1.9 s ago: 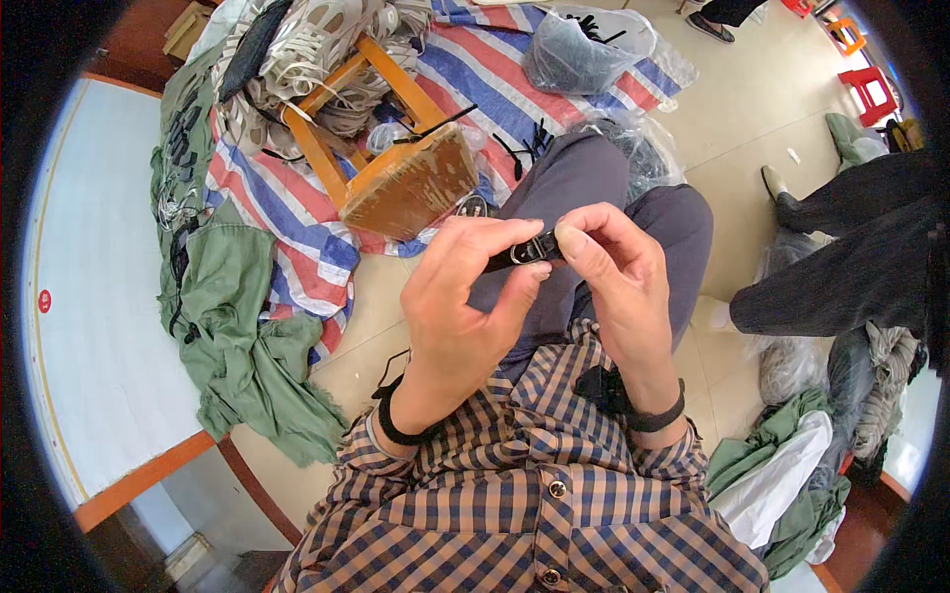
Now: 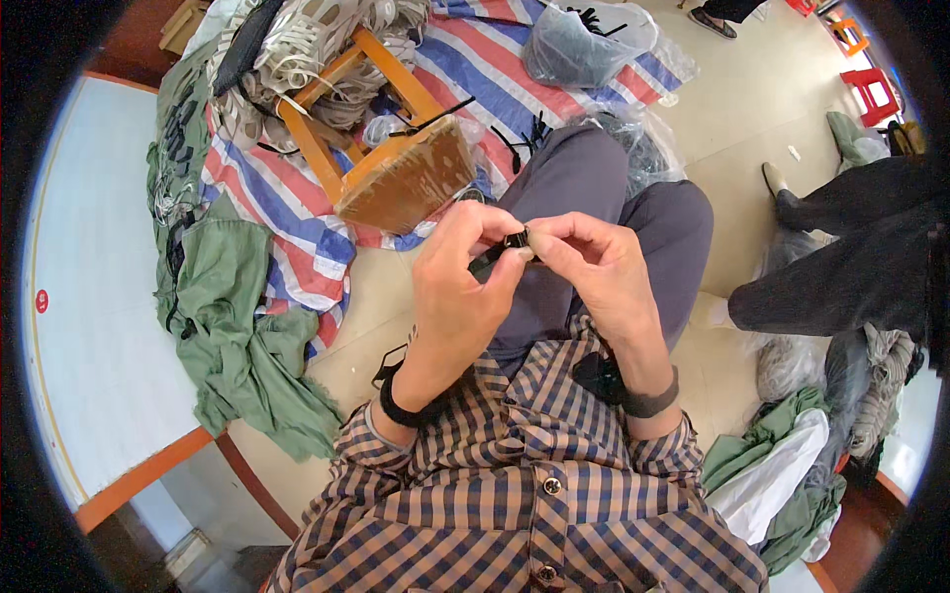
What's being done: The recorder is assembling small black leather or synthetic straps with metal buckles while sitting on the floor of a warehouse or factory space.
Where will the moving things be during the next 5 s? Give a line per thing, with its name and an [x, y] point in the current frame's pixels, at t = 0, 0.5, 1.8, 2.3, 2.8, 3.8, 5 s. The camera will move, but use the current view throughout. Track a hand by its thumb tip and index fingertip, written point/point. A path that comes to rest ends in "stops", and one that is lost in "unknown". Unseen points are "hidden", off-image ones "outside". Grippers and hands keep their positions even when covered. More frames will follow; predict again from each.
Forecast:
black strap with metal buckle: [514, 240] [536, 258] [537, 245] [528, 266] [549, 264] [536, 257] [538, 247]
left hand: [516, 248]/[512, 227] [536, 266]/[529, 243] [539, 257]/[526, 245] [544, 268]/[525, 250] [562, 283]/[548, 252] [551, 262]/[531, 246] [548, 254]/[528, 231]
right hand: [541, 239]/[530, 237] [555, 240]/[546, 246] [564, 222]/[564, 229] [569, 233]/[572, 238] [590, 222]/[590, 229] [583, 229]/[583, 237] [593, 220]/[584, 223]

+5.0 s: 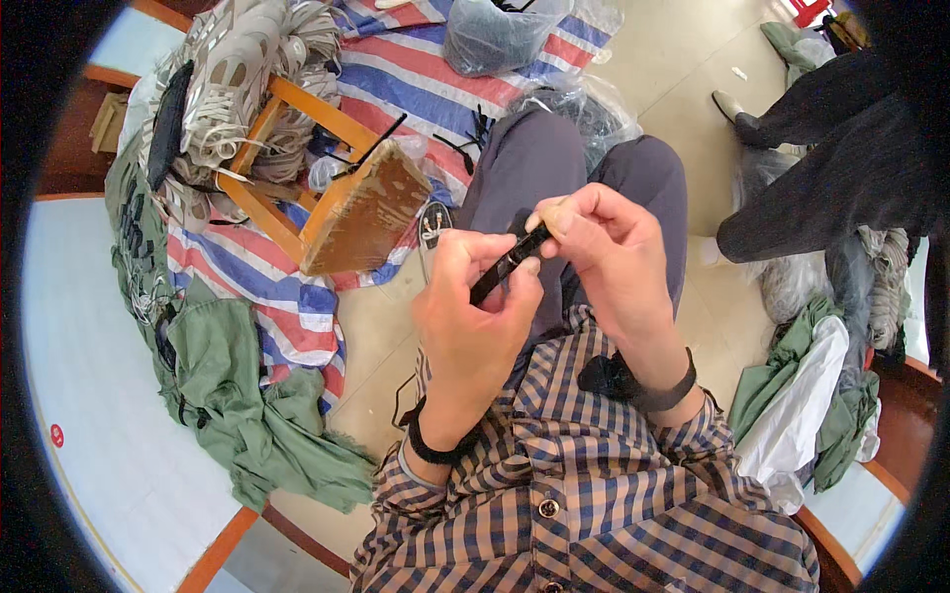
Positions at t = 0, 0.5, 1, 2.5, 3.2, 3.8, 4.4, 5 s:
black strap with metal buckle: [512, 259] [503, 255] [484, 274] [517, 253] [521, 246] [492, 233] stops
left hand: [525, 262]/[497, 245] [489, 278]/[466, 257] [451, 286]/[462, 253] [517, 273]/[503, 246] [518, 262]/[503, 241] [493, 242]/[471, 224] [496, 243]/[473, 223] [490, 244]/[473, 216]
right hand: [562, 215]/[554, 220] [546, 263]/[537, 237] [515, 286]/[513, 253] [553, 251]/[533, 226] [556, 238]/[536, 221] [523, 233]/[517, 228] [513, 225]/[515, 232] [511, 234]/[507, 230]

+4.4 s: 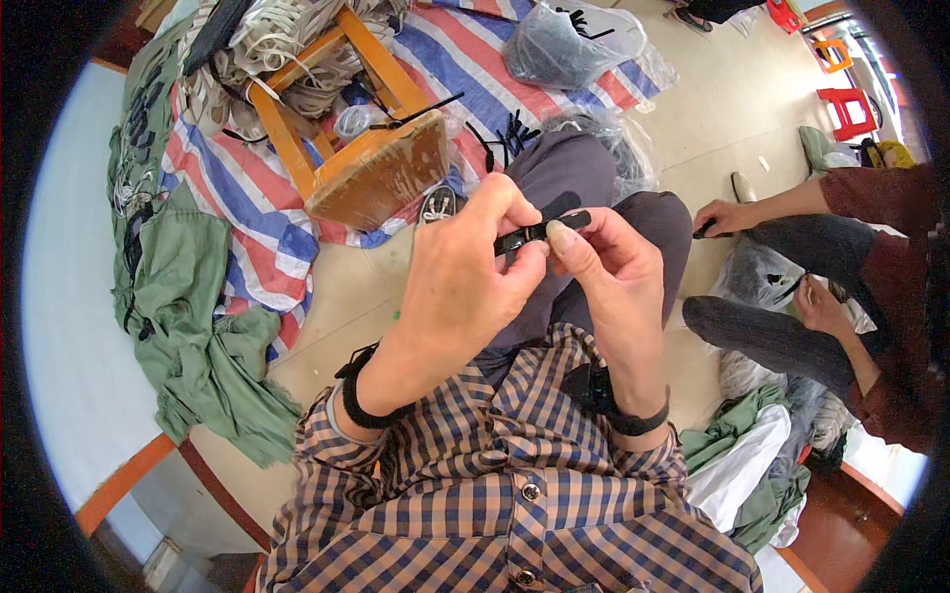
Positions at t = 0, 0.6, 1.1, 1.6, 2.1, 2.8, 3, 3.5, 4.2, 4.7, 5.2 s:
black strap with metal buckle: [531, 233] [528, 229] [529, 284] [536, 235] [536, 234] [530, 242] [524, 247] [522, 238] [522, 235] [543, 233] [540, 242]
left hand: [533, 242]/[521, 216] [525, 240]/[522, 209] [519, 293]/[528, 270] [530, 249]/[535, 211] [537, 243]/[531, 212] [524, 250]/[522, 226] [516, 258]/[515, 231] [516, 249]/[512, 223] [520, 246]/[515, 221] [535, 242]/[539, 211] [532, 257]/[532, 226]
right hand: [558, 230]/[552, 237] [549, 238]/[544, 233] [547, 325]/[558, 304] [558, 250]/[579, 234] [560, 232]/[566, 204] [568, 236]/[554, 209] [552, 242]/[547, 218] [549, 237]/[550, 214] [546, 234]/[538, 223] [568, 237]/[575, 216] [567, 243]/[560, 238]

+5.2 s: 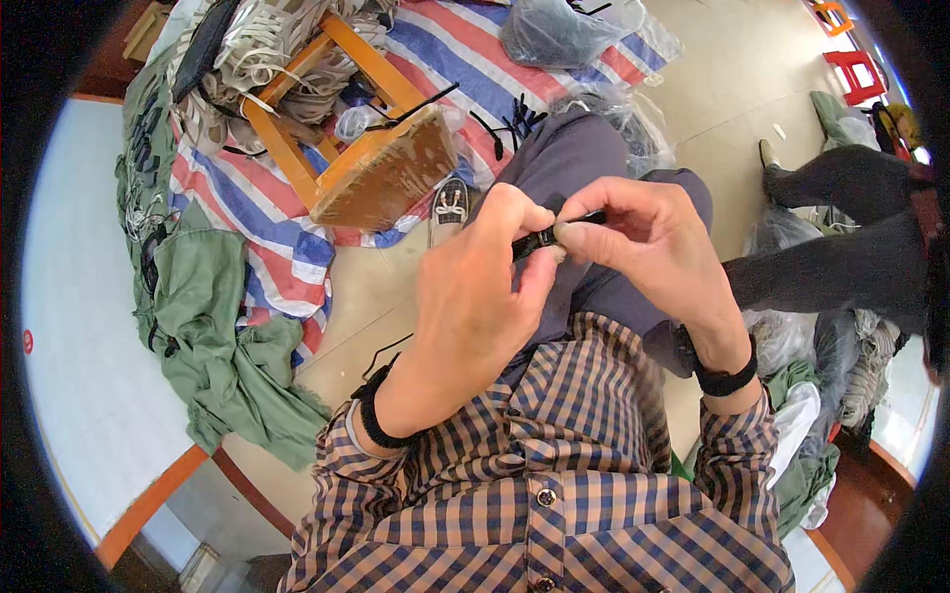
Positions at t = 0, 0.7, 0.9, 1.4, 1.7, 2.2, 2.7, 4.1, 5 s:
black strap with metal buckle: [543, 237] [545, 242] [551, 241] [538, 237] [542, 237] [544, 243] [546, 243] [556, 256] [528, 233]
left hand: [537, 253]/[533, 221] [550, 256]/[532, 223] [558, 258]/[539, 227] [541, 253]/[526, 224] [543, 251]/[530, 225] [546, 255]/[534, 228] [551, 256]/[538, 229] [551, 265]/[555, 219] [539, 251]/[527, 218]
right hand: [572, 237]/[565, 231] [581, 232]/[565, 235] [588, 232]/[565, 238] [569, 232]/[555, 235] [568, 231]/[551, 237] [569, 238]/[550, 236] [573, 240]/[560, 239] [576, 274]/[588, 255] [563, 232]/[561, 222]

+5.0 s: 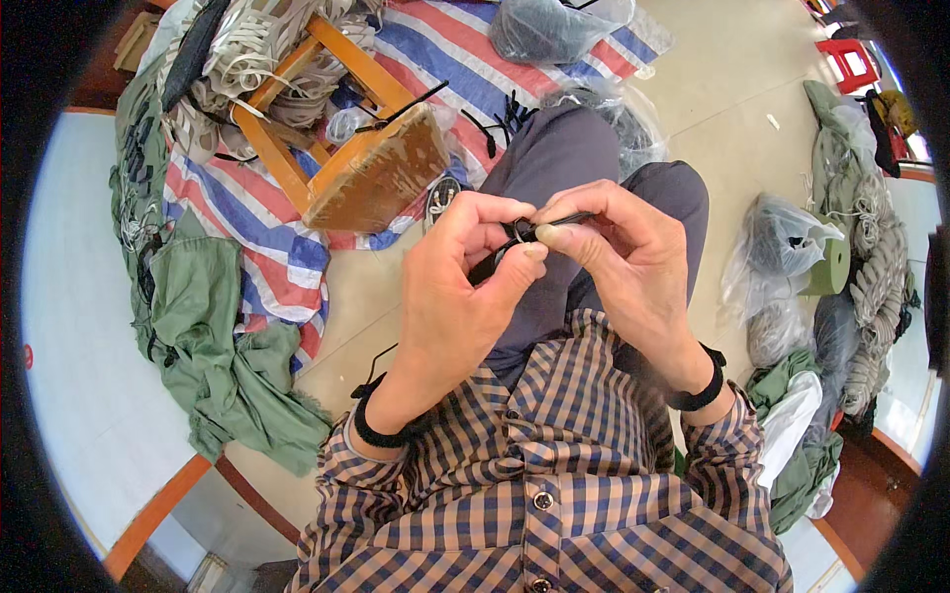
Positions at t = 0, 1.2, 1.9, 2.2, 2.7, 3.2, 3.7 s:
black strap with metal buckle: [522, 231] [543, 234] [531, 228] [534, 230] [542, 232] [543, 247] [528, 246]
left hand: [534, 250]/[520, 216] [543, 249]/[542, 216] [538, 245]/[529, 215] [539, 246]/[533, 215] [549, 246]/[527, 216] [554, 257]/[528, 230] [540, 252]/[517, 224]

